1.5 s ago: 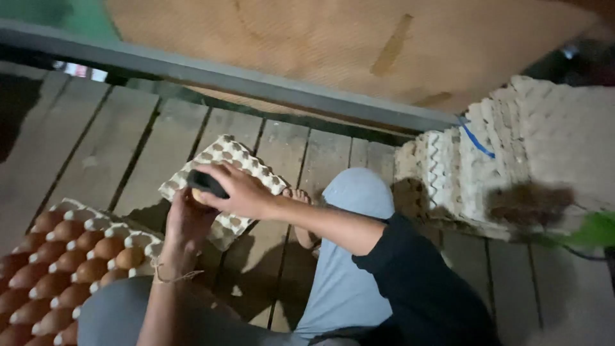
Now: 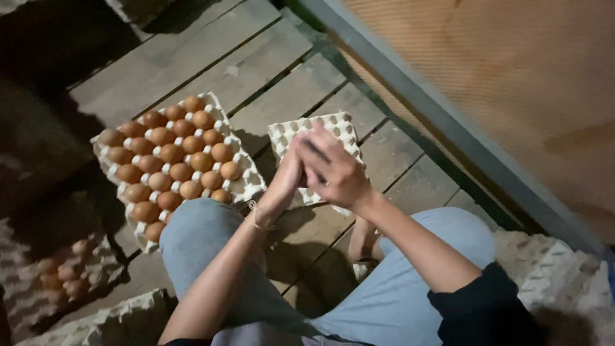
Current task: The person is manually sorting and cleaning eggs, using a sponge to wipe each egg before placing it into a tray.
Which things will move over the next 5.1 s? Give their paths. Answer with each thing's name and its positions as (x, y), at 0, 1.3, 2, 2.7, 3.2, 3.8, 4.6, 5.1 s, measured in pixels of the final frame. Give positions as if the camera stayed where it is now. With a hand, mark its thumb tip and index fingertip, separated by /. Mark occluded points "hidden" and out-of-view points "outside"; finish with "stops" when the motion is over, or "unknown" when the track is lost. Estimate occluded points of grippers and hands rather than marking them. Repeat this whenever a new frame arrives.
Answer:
dark sponge: (315, 154) (205, 159) (208, 154) (196, 182) (206, 164) (205, 167) (200, 180) (215, 179)
light brown egg: hidden (208, 173) (201, 164) (193, 165) (210, 171) stops
left hand: (301, 130)/(321, 146) (187, 164)/(203, 169) (174, 142)/(198, 157) (169, 148)/(184, 146) (192, 159)/(201, 162) (187, 154)/(201, 156) (195, 153)/(216, 150) (187, 158)/(208, 158)
right hand: (303, 165)/(291, 143) (203, 156)/(183, 138) (204, 168)/(196, 134) (196, 188)/(175, 155) (201, 168)/(190, 142) (201, 174)/(184, 142) (197, 197)/(174, 181) (209, 183)/(189, 155)

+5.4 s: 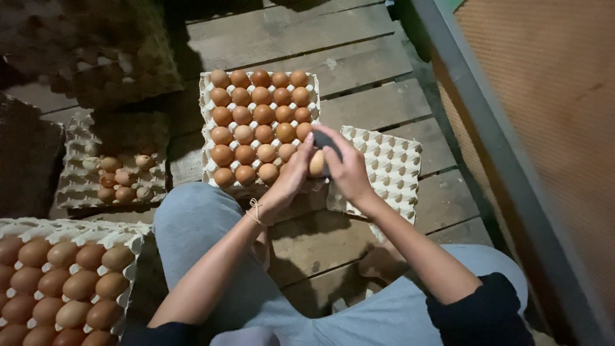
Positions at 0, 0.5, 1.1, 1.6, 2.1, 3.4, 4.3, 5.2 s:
dark sponge: (328, 149) (320, 162) (315, 167) hidden hidden (309, 166) (343, 162) (378, 182)
light brown egg: (316, 163) (311, 163) hidden hidden (304, 158) hidden (327, 165) (368, 182)
left hand: (320, 127)/(325, 142) (320, 135)/(328, 145) (303, 127)/(323, 140) (301, 135)/(320, 148) (303, 129)/(318, 150) (303, 143)/(322, 143) (326, 142)/(324, 156) (314, 156)/(307, 151)
right hand: (326, 150)/(314, 127) (314, 161)/(303, 134) (306, 166)/(297, 137) (301, 174)/(289, 150) (307, 168)/(296, 141) (307, 174)/(295, 149) (343, 167)/(337, 155) (368, 184)/(373, 173)

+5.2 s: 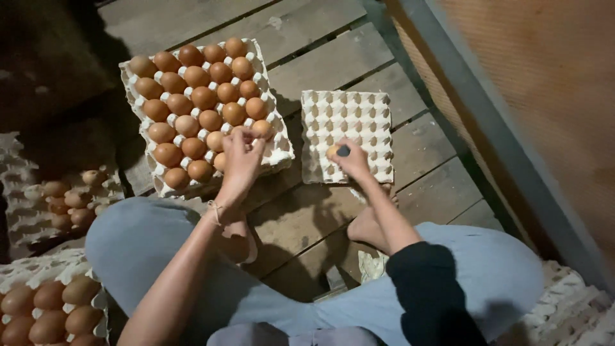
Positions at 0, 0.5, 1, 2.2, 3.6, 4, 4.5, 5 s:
dark sponge: (343, 151) (323, 173) (320, 172) (259, 139) (265, 139) (280, 135) (277, 140) (262, 150)
light brown egg: (334, 153) (320, 172) hidden hidden (309, 178) stops
brown egg: (249, 156) (249, 156) (252, 155) (267, 151) (263, 138) (278, 146) (273, 152) (270, 149)
left hand: (263, 139)/(256, 135) (243, 140)/(231, 133) (259, 173)/(241, 146) (255, 135)/(264, 134) (248, 124)/(250, 131) (267, 135)/(279, 137) (262, 132)/(281, 127) (243, 117)/(266, 119)
right hand: (333, 155)/(337, 142) (323, 176)/(323, 168) (322, 177)/(322, 154) (263, 133)/(248, 115) (262, 141)/(266, 111) (279, 132)/(269, 108) (272, 143)/(259, 116) (252, 153)/(240, 127)

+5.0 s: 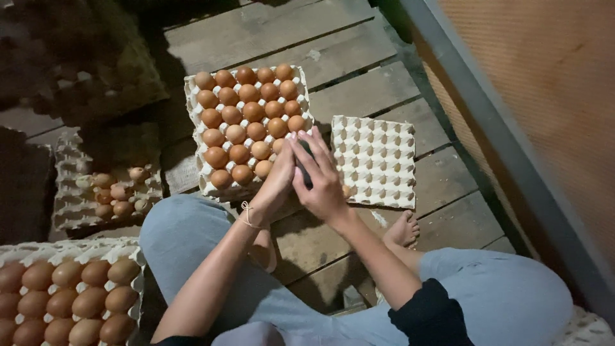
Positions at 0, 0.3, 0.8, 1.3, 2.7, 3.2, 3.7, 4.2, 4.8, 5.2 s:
dark sponge: (305, 162) (319, 149) (313, 156) (299, 164) (305, 161) (321, 151) (321, 152) (310, 163) (310, 158) (315, 153)
brown egg: (309, 162) (307, 160) (305, 166) hidden hidden (310, 155) (313, 161) (302, 155) (300, 151) (305, 157)
left hand: (291, 131)/(308, 135) (313, 141)/(319, 137) (299, 142)/(314, 141) (284, 126)/(296, 132) (295, 132)/(308, 138) (300, 142)/(305, 134) (310, 144)/(322, 165) (299, 138)/(316, 146) (292, 135)/(301, 137) (300, 135)/(304, 148)
right hand: (294, 165)/(288, 140) (318, 146)/(309, 123) (307, 156)/(298, 131) (289, 170)/(280, 145) (299, 166)/(293, 137) (318, 150)/(319, 129) (318, 151)/(309, 128) (303, 164)/(297, 138) (302, 163)/(306, 132) (313, 151)/(313, 128)

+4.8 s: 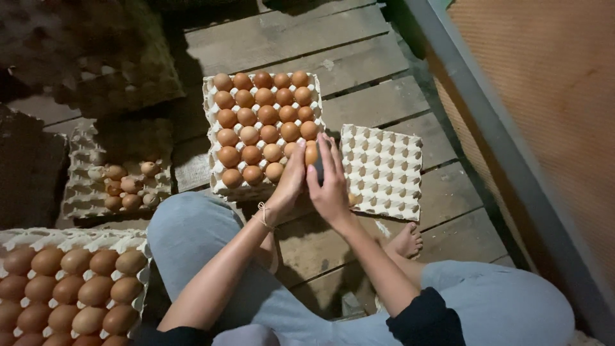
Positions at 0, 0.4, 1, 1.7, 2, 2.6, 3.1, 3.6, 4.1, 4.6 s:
dark sponge: (320, 161) (324, 157) (325, 162) (329, 158) (314, 166) (354, 169) (371, 171) (375, 204) (361, 199) (353, 190)
brown egg: (310, 154) (313, 161) (318, 166) (329, 161) (327, 163) (322, 167) (367, 161) (379, 194) (366, 192) (362, 200)
left hand: (303, 138)/(312, 140) (311, 138)/(313, 151) (322, 150)/(318, 156) (319, 150)/(316, 157) (310, 138)/(323, 138) (310, 127)/(327, 157) (323, 143)/(329, 157) (298, 163)/(285, 158) (277, 167)/(263, 155) (271, 168)/(263, 163)
right hand: (312, 166)/(318, 136) (323, 154)/(324, 132) (328, 154)/(323, 135) (330, 152)/(327, 134) (307, 165)/(303, 142) (337, 170)/(336, 142) (347, 164)/(349, 144) (365, 197)/(373, 188) (358, 202)/(361, 191) (368, 180)/(383, 179)

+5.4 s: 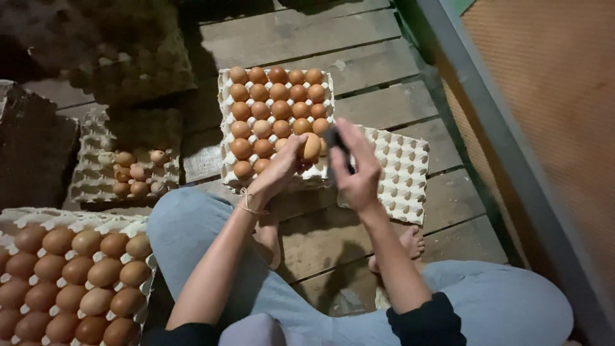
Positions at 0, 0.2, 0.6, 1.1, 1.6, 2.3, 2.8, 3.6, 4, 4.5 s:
dark sponge: (336, 148) (314, 163) (324, 158) (349, 144) (332, 151) (322, 151) (325, 149) (319, 150) (320, 151) (312, 159)
brown egg: (309, 147) (308, 145) (306, 139) (303, 133) (318, 150) (310, 157) (308, 156) (302, 145) (306, 160) (301, 156)
left hand: (308, 132)/(308, 144) (315, 143)/(319, 150) (318, 140)/(317, 145) (296, 132)/(296, 128) (314, 146)/(315, 137) (318, 138)/(323, 136) (323, 139)/(315, 154) (305, 119)/(309, 141) (312, 130)/(313, 132) (299, 134)/(313, 138)
right hand: (332, 149)/(338, 120) (308, 162)/(305, 141) (313, 157)/(317, 129) (345, 144)/(353, 115) (337, 144)/(331, 122) (316, 157)/(321, 124) (322, 154)/(326, 125) (309, 159)/(317, 124) (313, 152)/(313, 123) (299, 160)/(299, 134)

